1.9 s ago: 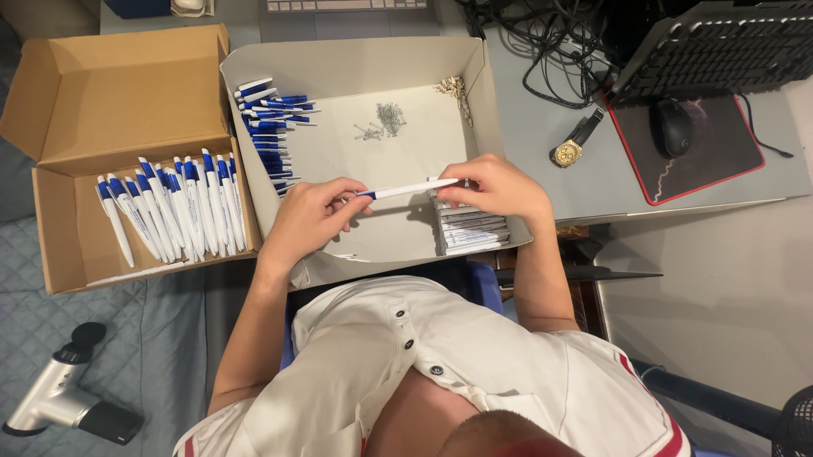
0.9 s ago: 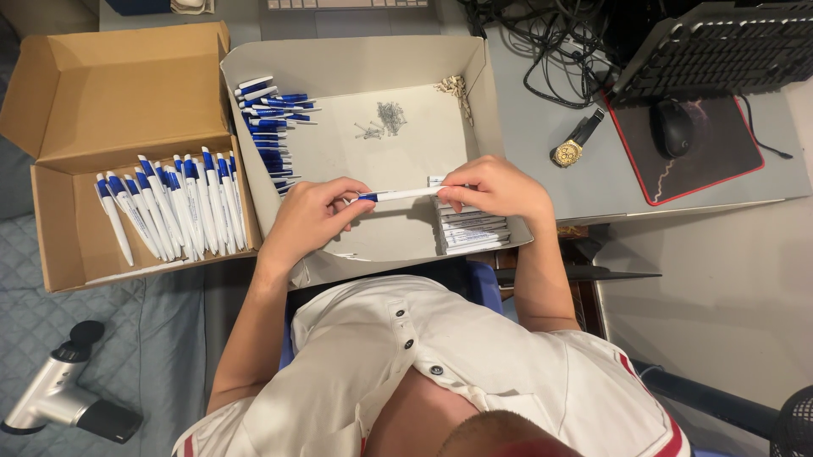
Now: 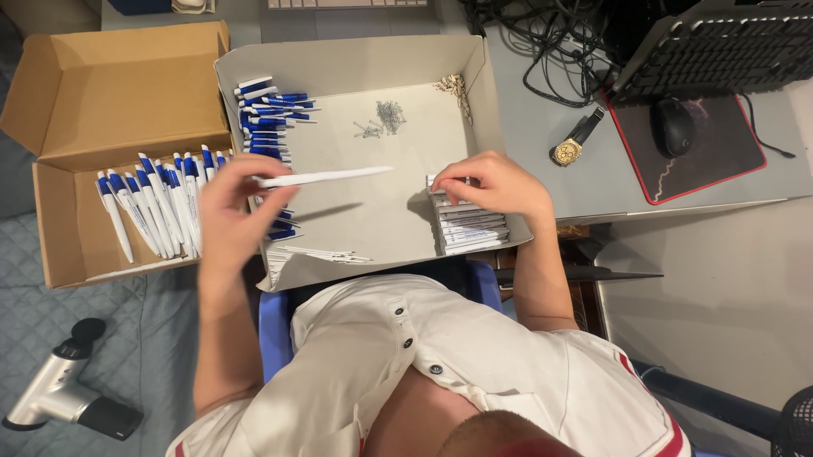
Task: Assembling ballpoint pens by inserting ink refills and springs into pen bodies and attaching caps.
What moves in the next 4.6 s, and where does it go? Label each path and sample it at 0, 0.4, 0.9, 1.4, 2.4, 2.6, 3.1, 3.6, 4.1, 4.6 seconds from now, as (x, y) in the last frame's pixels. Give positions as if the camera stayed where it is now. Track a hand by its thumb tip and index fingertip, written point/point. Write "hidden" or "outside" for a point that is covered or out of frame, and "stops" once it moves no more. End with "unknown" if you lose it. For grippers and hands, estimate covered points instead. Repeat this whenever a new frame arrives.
white pen with blue grip: (318, 176) (157, 205) (108, 215) (82, 203) (103, 209) (100, 210) (99, 209) (101, 212) stops
left hand: (296, 183)/(284, 173) (106, 175)/(66, 154) (61, 177)/(55, 155) (77, 180)/(48, 156) (120, 198)/(102, 190) (119, 198)/(99, 191) (120, 197)/(95, 190) (67, 193)/(73, 177) (183, 153)/(208, 144) (347, 206)/(349, 206)

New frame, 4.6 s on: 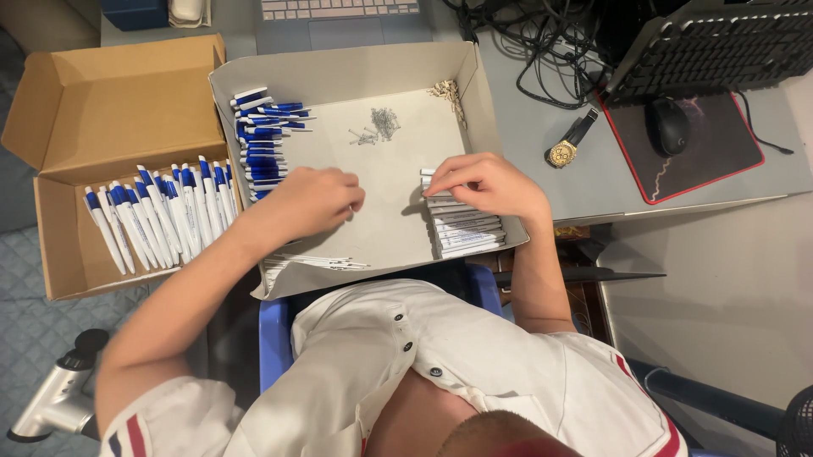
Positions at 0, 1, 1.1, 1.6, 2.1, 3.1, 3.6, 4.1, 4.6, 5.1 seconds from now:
left hand: (345, 213)/(346, 213) (346, 263)/(342, 257) (346, 262)/(342, 258) (342, 261)/(339, 258) (347, 258)/(341, 256) (408, 166)/(408, 165) (362, 127)/(356, 121) (350, 147)/(351, 131) (353, 139)/(356, 124) (353, 138)/(355, 125)
right hand: (452, 184)/(424, 196) (450, 182)/(423, 190) (449, 182)/(424, 190) (449, 182)/(425, 191) (449, 182)/(425, 191) (439, 193)/(427, 191) (435, 195)/(432, 197) (438, 191)/(433, 196) stops

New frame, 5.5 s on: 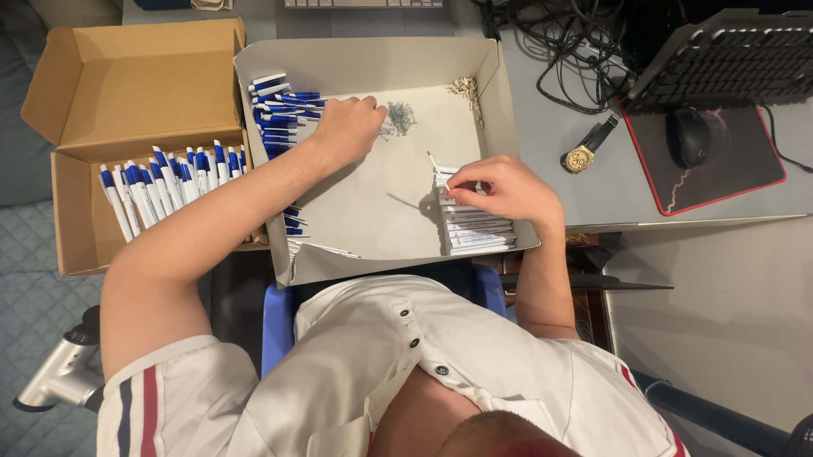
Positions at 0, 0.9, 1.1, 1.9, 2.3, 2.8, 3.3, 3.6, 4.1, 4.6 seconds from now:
left hand: (370, 133)/(374, 118) (357, 128)/(368, 117) (359, 127)/(369, 117) (365, 122)/(371, 119) (370, 119)/(374, 118) (368, 118)/(372, 119) (344, 120)/(376, 110) stops

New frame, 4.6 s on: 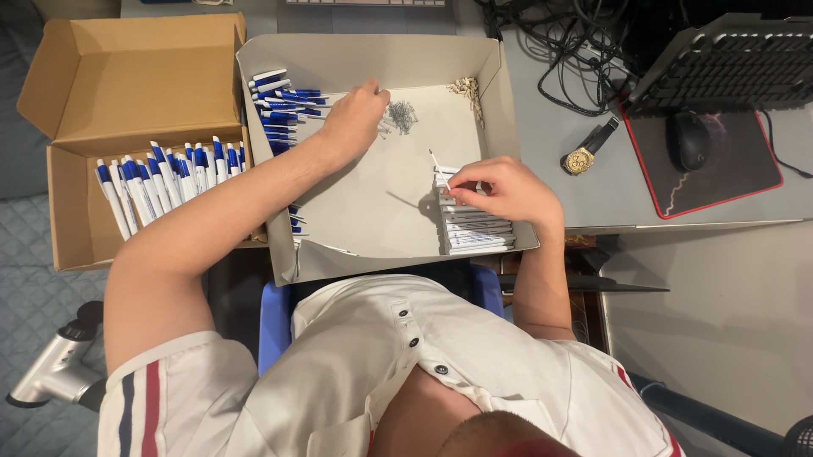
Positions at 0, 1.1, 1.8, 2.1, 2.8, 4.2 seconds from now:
thin white ink refill: (441, 171) (438, 173) (435, 182) (434, 185) (430, 184) (403, 215)
small metal spring: hidden (406, 138) (420, 167) (422, 176) (416, 174) hidden
left hand: (347, 118)/(369, 117) (394, 139)/(400, 142) (416, 167)/(414, 172) (416, 175)/(413, 181) (408, 174)/(403, 181) (435, 220)/(442, 225)

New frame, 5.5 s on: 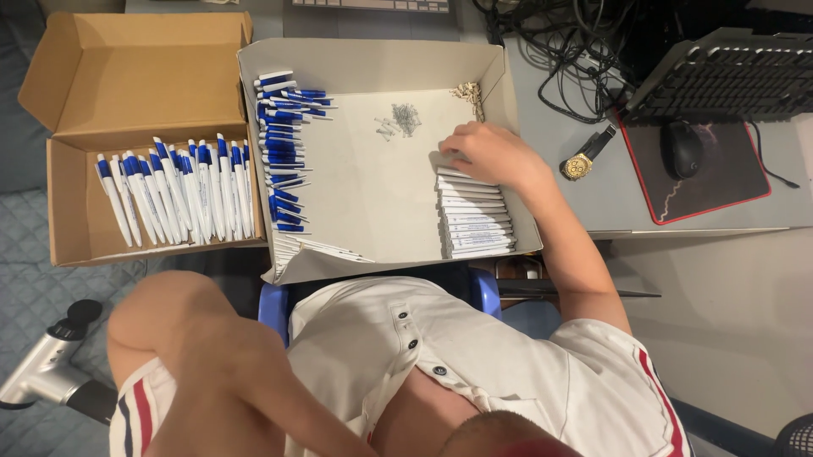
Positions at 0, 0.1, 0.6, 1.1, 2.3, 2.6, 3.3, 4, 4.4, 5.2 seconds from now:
thin white ink refill: hidden hidden hidden hidden (394, 205) (410, 207) (415, 203) hidden hidden hidden
white pen barrel: hidden hidden hidden hidden (440, 201) (432, 207) (433, 205) (429, 207) (422, 207) (417, 210)
left hand: (288, 251)/(300, 257) (282, 252)/(295, 258) (340, 278)/(362, 285) (411, 406)/(439, 395) (405, 202)/(405, 202) (409, 202)/(401, 206) (407, 199)/(395, 206) (416, 209)/(410, 210) (414, 209)/(401, 206) (410, 213)/(395, 209)
right hand: (453, 165)/(447, 155) (454, 167)/(447, 159) (458, 171)/(452, 169) (457, 173)/(453, 171) (444, 193)/(418, 185) (437, 207)/(414, 203) (436, 210)/(414, 196) (429, 213)/(434, 210) (449, 123)/(458, 129) (490, 107)/(481, 114)

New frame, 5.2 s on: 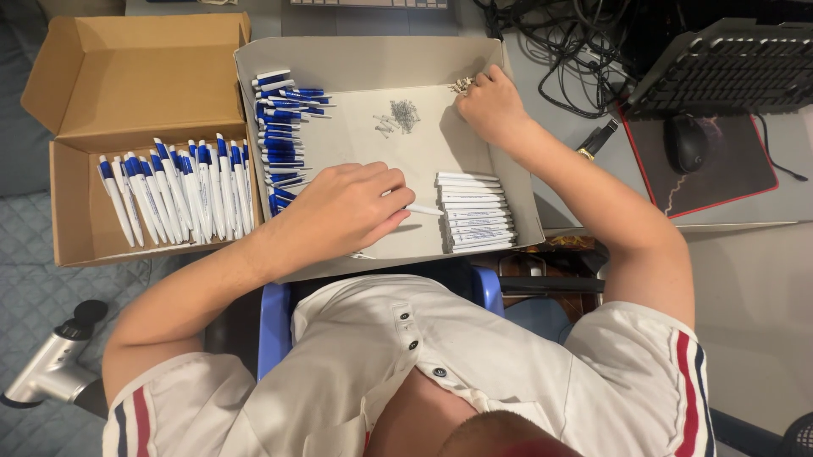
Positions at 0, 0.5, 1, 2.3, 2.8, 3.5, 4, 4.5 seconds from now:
white pen barrel: (413, 208) (412, 209) (408, 208) (403, 201) (389, 197) stops
right hand: (488, 104)/(480, 112) (492, 108)/(479, 115) (485, 110)/(473, 108) (419, 201)/(419, 203) (412, 205)/(410, 207) (407, 201)/(407, 204) (405, 200)/(404, 204) (408, 198)/(402, 199)

